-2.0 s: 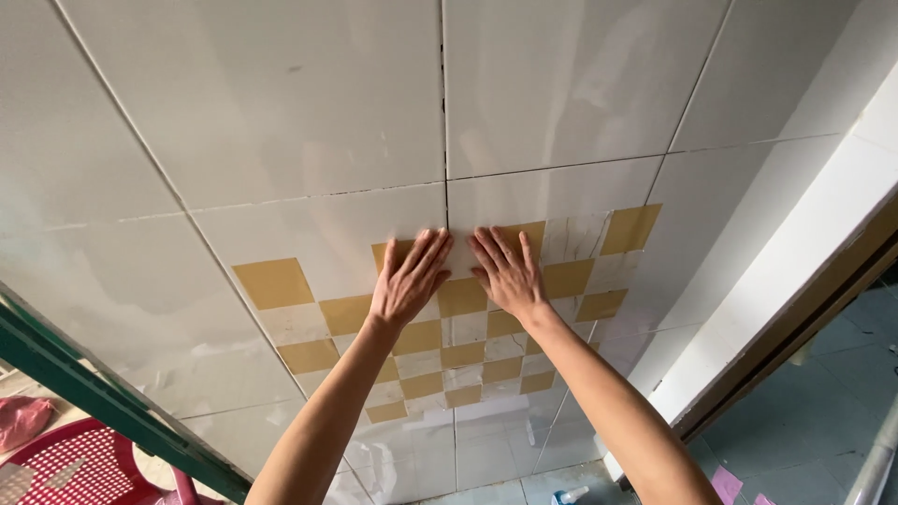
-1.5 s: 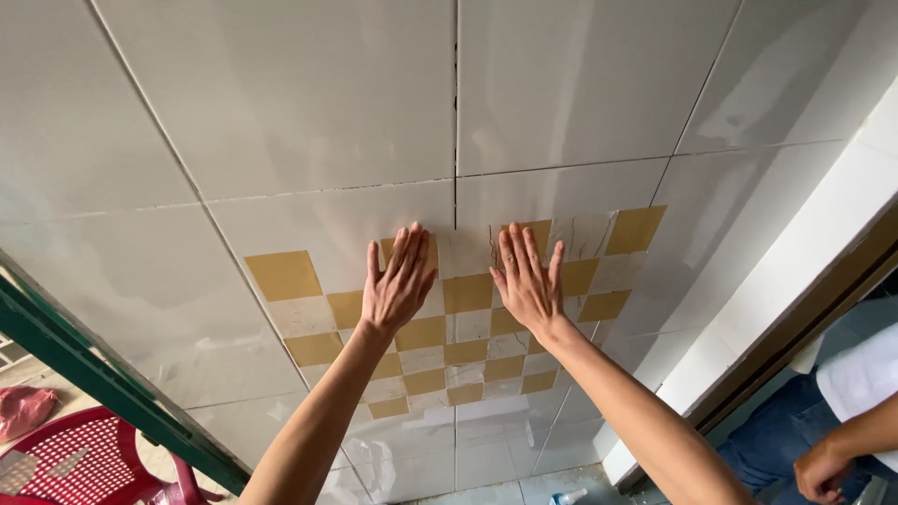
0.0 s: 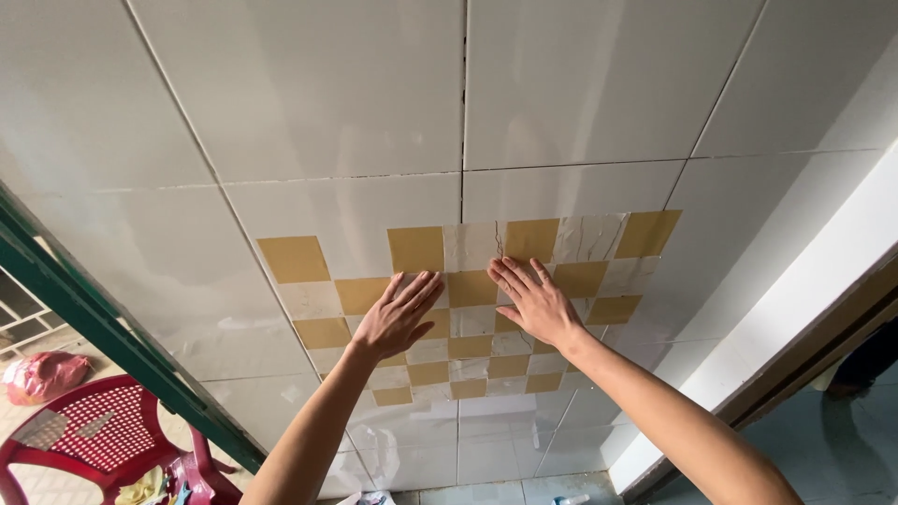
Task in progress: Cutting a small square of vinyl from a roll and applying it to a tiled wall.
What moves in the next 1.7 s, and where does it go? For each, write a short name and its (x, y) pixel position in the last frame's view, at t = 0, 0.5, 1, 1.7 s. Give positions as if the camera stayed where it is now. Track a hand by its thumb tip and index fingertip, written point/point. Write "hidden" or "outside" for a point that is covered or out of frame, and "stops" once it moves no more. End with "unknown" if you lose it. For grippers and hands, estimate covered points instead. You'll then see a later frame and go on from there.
left hand: (431, 322)/(442, 286) (458, 267)/(473, 229) (473, 276)/(487, 240) (456, 273)/(469, 241)
right hand: (497, 310)/(488, 270) (490, 271)/(487, 228) (491, 290)/(489, 251) (475, 293)/(475, 251)

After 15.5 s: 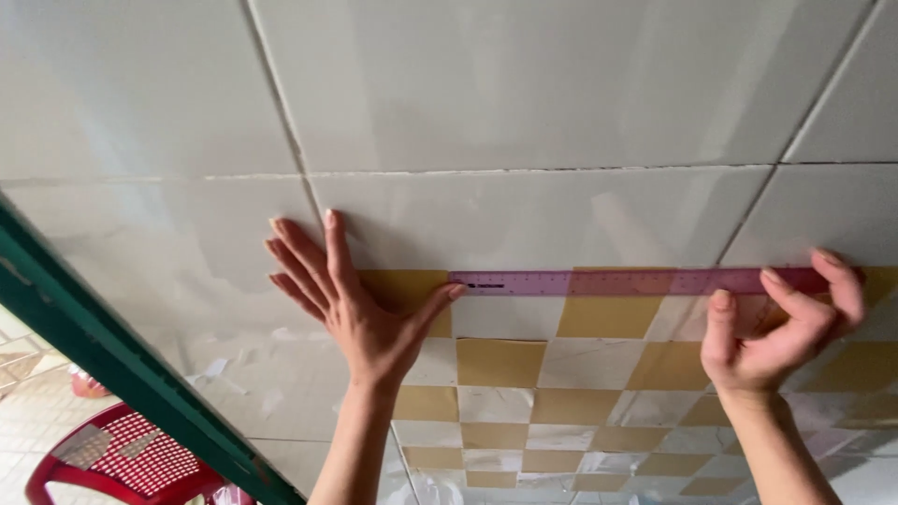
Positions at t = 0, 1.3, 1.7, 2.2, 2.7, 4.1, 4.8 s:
right hand: (728, 300)/(774, 281) (727, 297)/(771, 279) (727, 297)/(770, 280) (727, 297)/(769, 280) (728, 297)/(770, 280) (727, 299)/(769, 280) (716, 292)/(796, 268)

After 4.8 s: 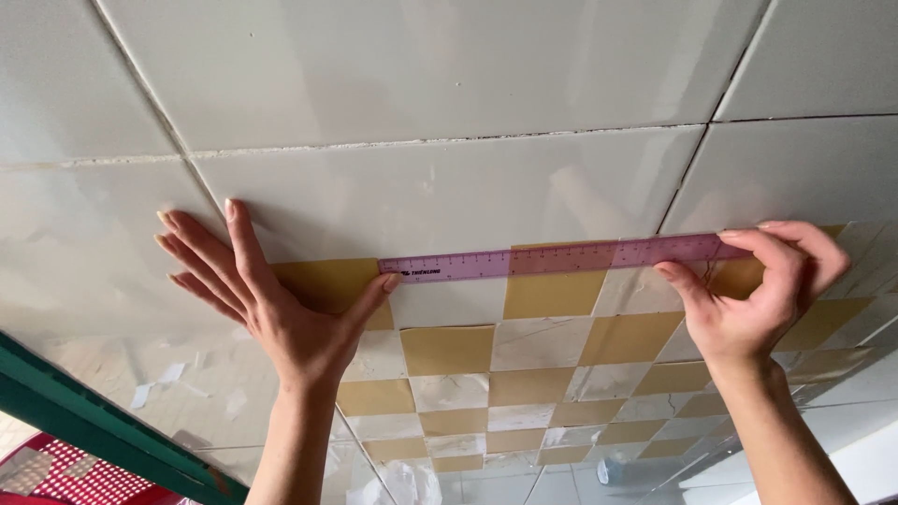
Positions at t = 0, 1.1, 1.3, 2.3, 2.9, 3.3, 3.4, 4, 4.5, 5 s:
translucent purple plastic ruler: (572, 257) (714, 305) outside hidden (588, 265) (578, 261) (575, 262) (592, 258) (576, 256) (578, 257)
left hand: (396, 264)/(222, 206) (370, 321)/(378, 257) unknown
right hand: (661, 263)/(736, 234) outside outside outside (707, 268)/(730, 269) (679, 244)/(709, 243) (677, 246)/(713, 240) (683, 245)/(755, 227) (681, 249)/(761, 227) (682, 256)/(757, 235)

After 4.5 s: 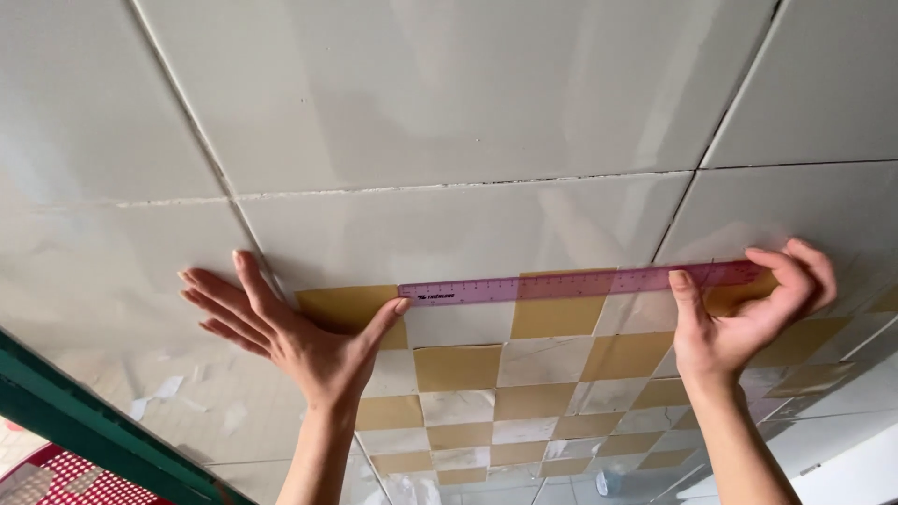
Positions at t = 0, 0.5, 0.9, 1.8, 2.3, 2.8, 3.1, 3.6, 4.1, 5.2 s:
translucent purple plastic ruler: (581, 283) (583, 284) (581, 282) (578, 283) (577, 284) (578, 284) (574, 284) (576, 287) (587, 303) hidden
left hand: (409, 293)/(231, 260) (410, 293)/(235, 258) (408, 293)/(236, 258) (407, 291)/(236, 262) (408, 291)/(235, 263) (408, 293)/(234, 262) (408, 294)/(236, 261) (472, 299)/(446, 276) (528, 298)/(504, 292) unknown
right hand: (678, 276)/(751, 257) (679, 282)/(747, 263) (681, 279)/(746, 263) (680, 279)/(743, 268) (679, 282)/(741, 268) (683, 279)/(742, 267) (692, 274)/(668, 272) (643, 288)/(673, 269) (683, 306)/(682, 298) unknown

